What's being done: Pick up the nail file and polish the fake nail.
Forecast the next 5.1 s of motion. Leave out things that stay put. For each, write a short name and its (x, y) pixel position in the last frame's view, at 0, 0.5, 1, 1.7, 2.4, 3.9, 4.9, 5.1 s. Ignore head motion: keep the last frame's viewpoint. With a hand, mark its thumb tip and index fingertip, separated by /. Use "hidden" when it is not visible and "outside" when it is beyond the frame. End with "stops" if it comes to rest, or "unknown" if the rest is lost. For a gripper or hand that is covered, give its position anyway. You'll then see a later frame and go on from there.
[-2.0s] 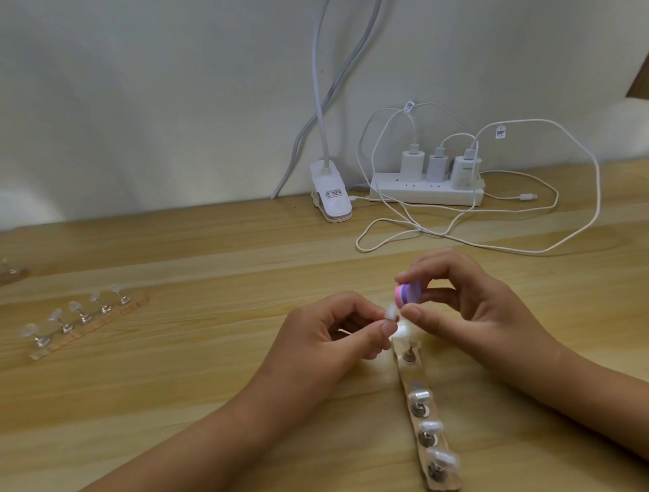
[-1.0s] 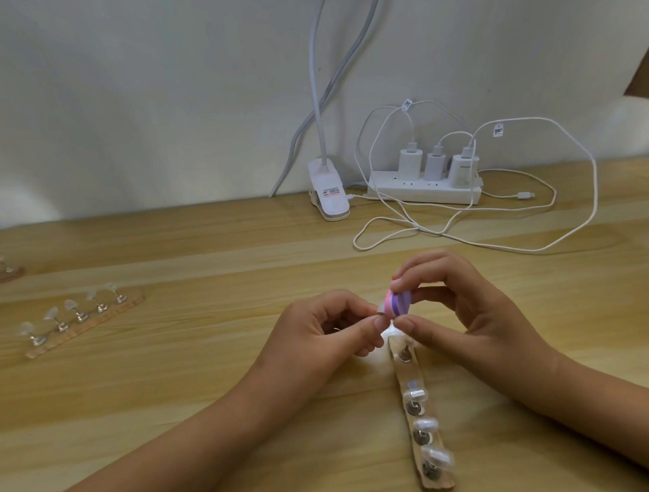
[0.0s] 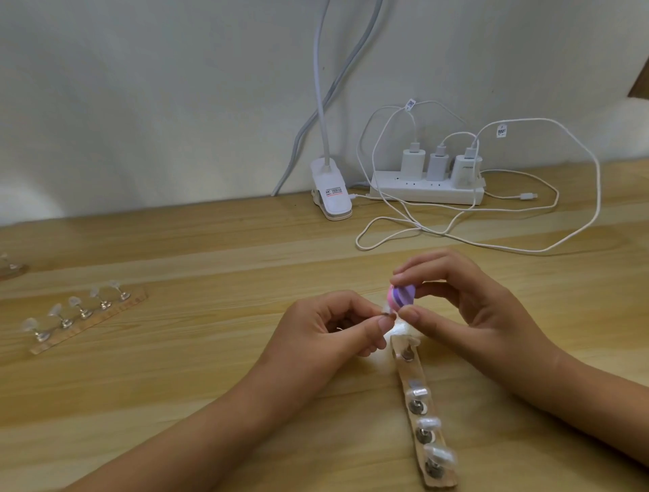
pink and purple nail buffer: (402, 296) (397, 313) (405, 307) (403, 324) (401, 326) (406, 297) (423, 272) (426, 282)
fake nail on metal stand: (387, 311) (393, 319) (399, 326) hidden hidden (394, 316) (402, 320) (407, 328)
left hand: (399, 323)/(395, 325) (399, 333)/(402, 333) (399, 340)/(404, 338) (398, 342)/(398, 349) (400, 344)/(398, 349) (394, 328)/(395, 328) (392, 330)/(399, 327) (396, 327)/(398, 324)
right hand: (399, 314)/(394, 284) (403, 316)/(382, 293) (411, 314)/(388, 305) (403, 328)/(385, 317) (401, 332)/(384, 321) (406, 313)/(402, 286) (421, 288)/(424, 263) (440, 288)/(417, 273)

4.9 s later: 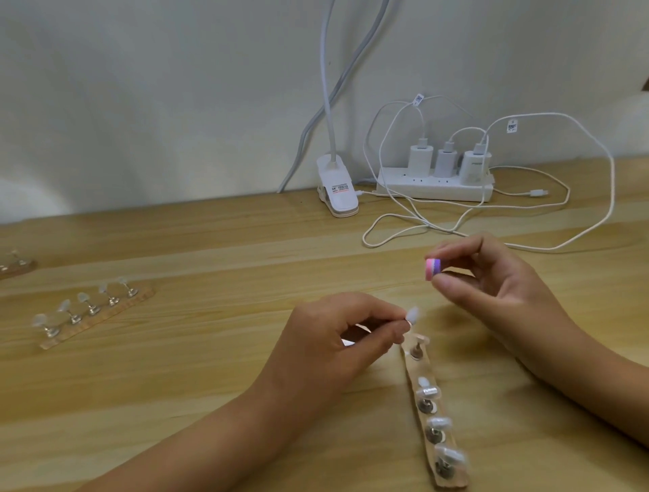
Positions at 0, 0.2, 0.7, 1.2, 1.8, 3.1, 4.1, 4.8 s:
pink and purple nail buffer: (433, 269) (436, 280) (423, 307) (425, 280) (424, 279) (450, 259) (416, 300) (408, 302)
fake nail on metal stand: (412, 318) (417, 326) (413, 324) (431, 364) (412, 354) (422, 344) stops
fake nail on metal stand: (427, 400) (427, 400) (427, 400) (427, 400) (427, 400) (413, 349) (400, 307) hidden
cardboard strip with nail stands: (428, 407) (428, 407) (428, 407) (428, 407) (414, 392) (426, 374) stops
left hand: (401, 328)/(408, 325) (405, 324)/(408, 321) (399, 324)/(409, 318) (423, 369)/(427, 367) (405, 371)/(421, 356) (427, 363)/(411, 362) (405, 322)/(419, 320) (408, 321)/(424, 337)
right hand: (431, 286)/(433, 260) (450, 285)/(427, 270) (420, 306)/(408, 296) (426, 281)/(418, 273) (431, 281)/(418, 269) (470, 256)/(431, 251) (426, 309)/(394, 286) (411, 306)/(387, 278)

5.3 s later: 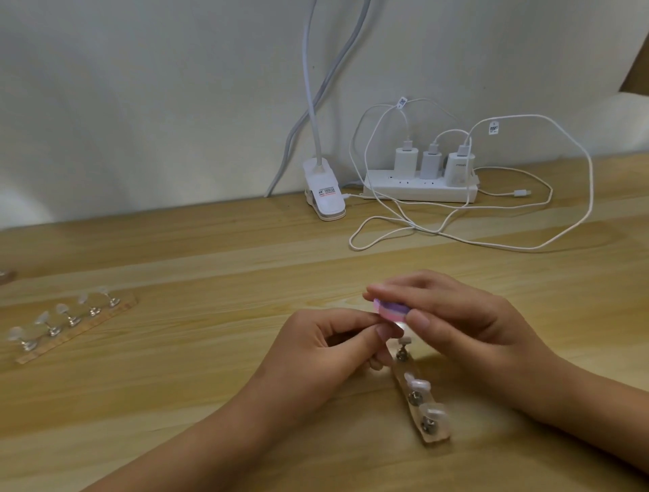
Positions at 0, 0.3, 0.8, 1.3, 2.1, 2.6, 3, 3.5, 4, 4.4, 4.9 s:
pink and purple nail buffer: (391, 309) (389, 319) (395, 301) (405, 291) (397, 299) (393, 303) (389, 310) (405, 300) (410, 304) (408, 309) (399, 311)
left hand: (394, 327)/(408, 331) (400, 328)/(408, 344) (391, 331)/(405, 333) (393, 329)/(402, 296) (394, 330)/(375, 271) (399, 334)/(377, 275) (401, 338)/(379, 276) (396, 333)/(375, 272) (393, 328)/(386, 302) (388, 328)/(381, 325) (386, 322)/(377, 319)
right hand: (402, 315)/(368, 289) (394, 320)/(366, 296) (409, 298)/(379, 279) (425, 286)/(390, 273) (410, 296)/(379, 284) (407, 302)/(377, 289) (407, 306)/(373, 293) (420, 300)/(385, 290) (421, 301)/(390, 289) (410, 314)/(395, 290) (397, 325)/(393, 293)

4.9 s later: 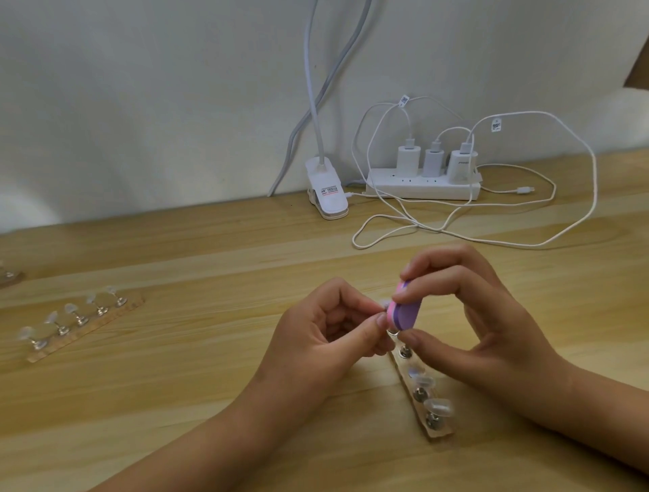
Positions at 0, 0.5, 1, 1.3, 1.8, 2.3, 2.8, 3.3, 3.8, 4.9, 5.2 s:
pink and purple nail buffer: (403, 308) (411, 288) (402, 315) (408, 295) (400, 316) (403, 316) (410, 280) (415, 274) (415, 296) (419, 304) (409, 312)
left hand: (390, 319)/(381, 316) (395, 321)/(387, 315) (395, 326)/(395, 323) (392, 324)/(392, 322) (399, 323)/(395, 324) (399, 327)/(397, 325) (395, 331)/(397, 327) (381, 315)/(392, 302) (390, 317)/(385, 310) (387, 322)/(388, 320) (387, 322)/(388, 319)
right hand: (401, 322)/(397, 290) (415, 305)/(409, 270) (403, 322)/(398, 291) (403, 317)/(404, 285) (400, 327)/(402, 296) (401, 322)/(391, 294) (397, 313)/(380, 292) (430, 278)/(412, 262) (431, 285)/(416, 277) (422, 296)/(420, 288) (419, 300)/(417, 292)

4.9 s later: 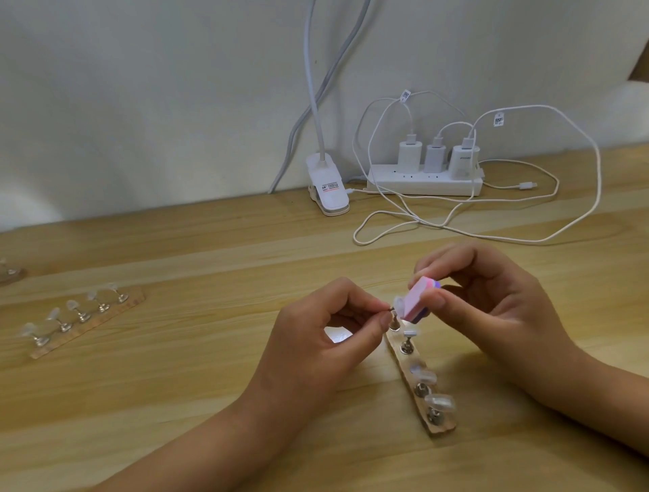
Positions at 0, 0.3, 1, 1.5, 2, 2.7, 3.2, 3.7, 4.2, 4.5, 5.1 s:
pink and purple nail buffer: (420, 299) (410, 307) (406, 317) (414, 309) (411, 312) (412, 310) (406, 315) (408, 311) (434, 267) (431, 288) (433, 274)
fake nail on metal stand: (398, 306) (396, 305) (397, 309) (397, 309) (395, 309) (395, 309) (394, 307) (393, 309) (392, 307) (378, 297) (416, 359)
left hand: (388, 318)/(389, 316) (388, 318)/(389, 314) (389, 318)/(389, 316) (388, 319)/(390, 317) (387, 317)/(387, 318) (385, 318)/(386, 318) (385, 316)/(385, 316) (384, 317)/(385, 318) (395, 320)/(391, 314) (382, 311)/(381, 306) (410, 364)/(403, 366)
right hand: (424, 291)/(421, 284) (420, 296)/(418, 287) (414, 304)/(418, 294) (416, 299)/(418, 291) (421, 303)/(423, 294) (417, 306)/(421, 294) (417, 305)/(420, 296) (408, 302)/(419, 292) (457, 235)/(426, 230) (451, 258)/(420, 263) (437, 244)/(423, 252)

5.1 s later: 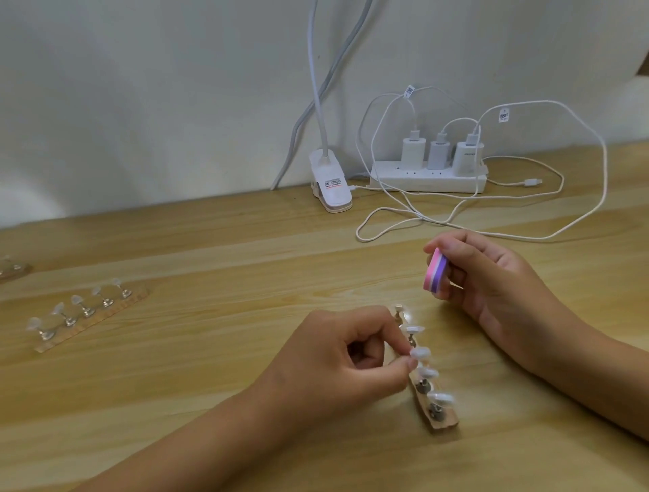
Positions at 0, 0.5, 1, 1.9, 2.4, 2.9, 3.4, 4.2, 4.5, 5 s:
pink and purple nail buffer: (436, 271) (427, 261) (427, 254) (416, 268) (415, 294) (419, 295) (418, 297) (418, 312) (422, 299) (414, 316)
fake nail on metal stand: (425, 380) (425, 380) (429, 377) (389, 293) (394, 302) (398, 306) (401, 309) stops
left hand: (413, 361)/(405, 362) (413, 351)/(407, 347) (437, 392)/(419, 367) (391, 311)/(390, 305) (394, 316)/(394, 314) (395, 319)/(400, 319) (400, 324)/(395, 326) (401, 325)/(403, 327) (401, 325)/(399, 326) (396, 324)/(396, 328)
right hand: (440, 241)/(426, 248) (443, 240)/(418, 242) (447, 229)/(420, 237) (441, 248)/(412, 251) (420, 285)/(407, 277) (425, 286)/(408, 277) (425, 285)/(414, 280) (427, 290)/(416, 288) (433, 286)/(419, 282) (423, 293)/(414, 291)

